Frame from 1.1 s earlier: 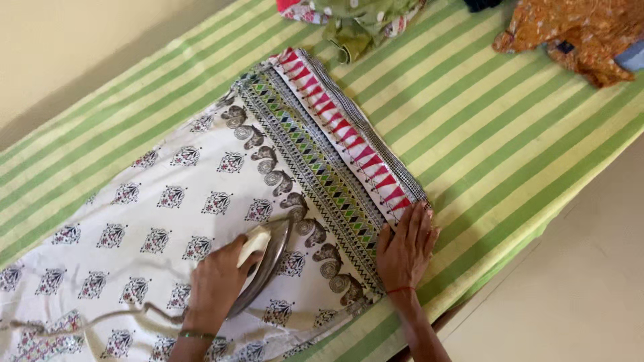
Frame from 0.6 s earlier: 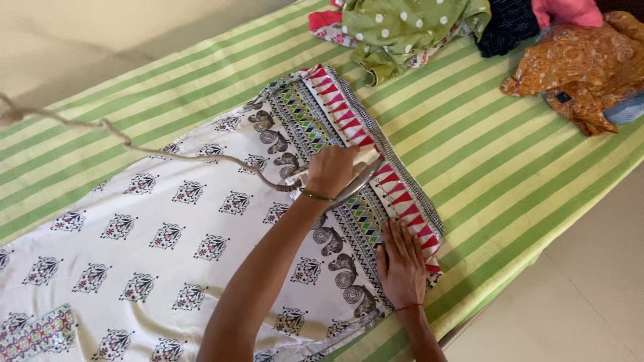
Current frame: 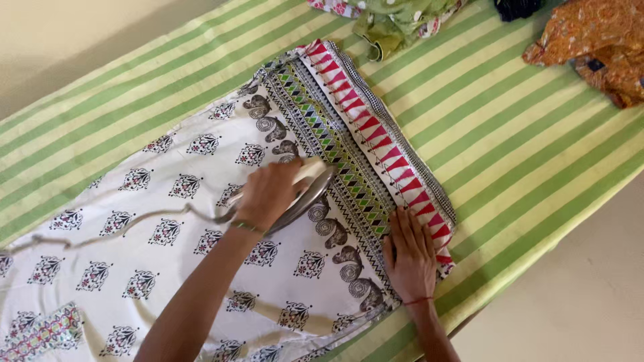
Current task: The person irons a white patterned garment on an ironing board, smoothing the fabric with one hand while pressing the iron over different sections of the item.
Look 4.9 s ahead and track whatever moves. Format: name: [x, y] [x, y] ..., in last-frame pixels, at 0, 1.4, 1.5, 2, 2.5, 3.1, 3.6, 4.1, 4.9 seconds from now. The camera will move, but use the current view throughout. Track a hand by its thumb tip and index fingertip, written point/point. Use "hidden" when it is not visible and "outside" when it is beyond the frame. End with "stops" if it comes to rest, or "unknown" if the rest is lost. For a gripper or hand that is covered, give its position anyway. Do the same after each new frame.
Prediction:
cream and steel clothes iron: [292, 196] [326, 135] [312, 148] [263, 189] [310, 132] [247, 158] [249, 196] [227, 201] [236, 301]
left hand: [308, 181]/[303, 167] [340, 120]/[330, 109] [328, 133]/[322, 122] [273, 178]/[261, 161] [322, 122]/[315, 107] [246, 142]/[229, 135] [241, 177]/[212, 161] [215, 174]/[179, 180] [226, 281]/[204, 289]
right hand: [386, 235]/[395, 211] [314, 262]/[322, 224] [314, 263]/[322, 225] [316, 258]/[325, 221] [315, 265]/[324, 225] [316, 261]/[325, 223] [320, 259]/[329, 222] [329, 258]/[338, 221] [333, 253]/[341, 216]

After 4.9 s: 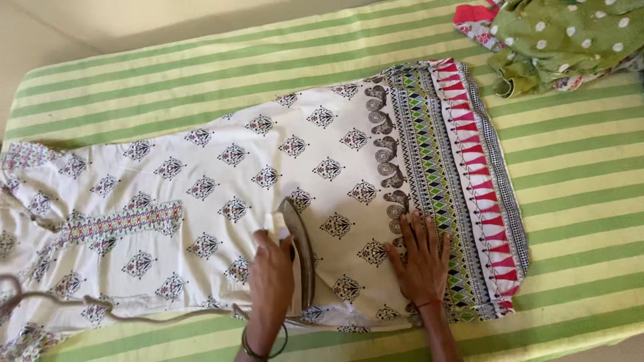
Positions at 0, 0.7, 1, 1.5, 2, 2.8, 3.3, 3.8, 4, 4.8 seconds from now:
cream and steel clothes iron: [290, 256] [260, 165] [253, 267] [232, 169] [215, 218] [201, 169] [191, 235] [1, 329] outside outside
white patterned tunic: [262, 204] [262, 204] [262, 204] [262, 204] [262, 204] [262, 204] [262, 204] [223, 215] [213, 207] [177, 197]
left hand: [288, 236]/[266, 236] [256, 143]/[225, 132] [252, 246]/[228, 242] [228, 145]/[202, 140] [211, 196]/[180, 188] [194, 146]/[164, 138] [183, 214]/[155, 215] outside outside outside
right hand: [387, 247]/[405, 216] [386, 247]/[403, 216] [386, 247]/[403, 217] [385, 248]/[402, 218] [385, 250]/[402, 221] [385, 253]/[402, 224] [389, 253]/[406, 227] [453, 204]/[462, 199] [347, 156]/[350, 154] [233, 119]/[236, 120]

